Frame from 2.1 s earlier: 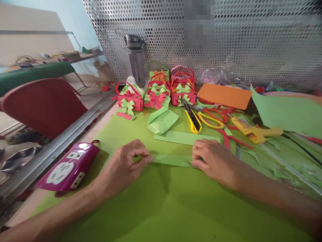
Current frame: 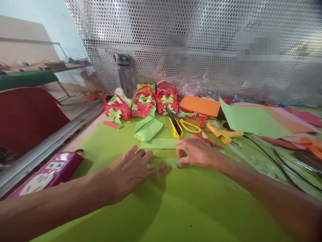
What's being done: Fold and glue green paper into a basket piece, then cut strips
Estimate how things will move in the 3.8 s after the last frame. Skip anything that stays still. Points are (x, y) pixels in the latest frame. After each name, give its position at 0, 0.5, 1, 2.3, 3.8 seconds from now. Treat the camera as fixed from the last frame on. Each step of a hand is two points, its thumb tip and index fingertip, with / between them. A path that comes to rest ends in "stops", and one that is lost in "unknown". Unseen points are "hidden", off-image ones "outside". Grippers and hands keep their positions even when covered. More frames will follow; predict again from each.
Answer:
light green folded paper strip: (166, 162) (157, 164) (165, 160) (167, 166) (169, 155)
left hand: (138, 171)/(168, 166) (106, 177)/(136, 171) (166, 206)/(166, 167) (159, 170)/(157, 177) (145, 153)/(153, 156)
right hand: (180, 164)/(183, 161) (180, 162)/(184, 161) (174, 163)/(181, 162) (178, 165)/(175, 166) (193, 156)/(187, 159)

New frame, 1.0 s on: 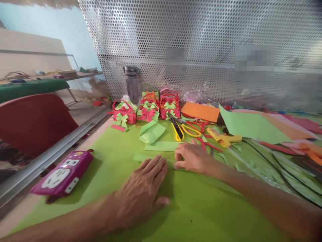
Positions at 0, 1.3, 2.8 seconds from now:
light green folded paper strip: (168, 161) (169, 166) (171, 155)
left hand: (168, 204)/(168, 167) (162, 169)/(160, 177) (149, 153)/(157, 156)
right hand: (175, 165)/(182, 164) (180, 165)/(177, 166) (192, 156)/(187, 160)

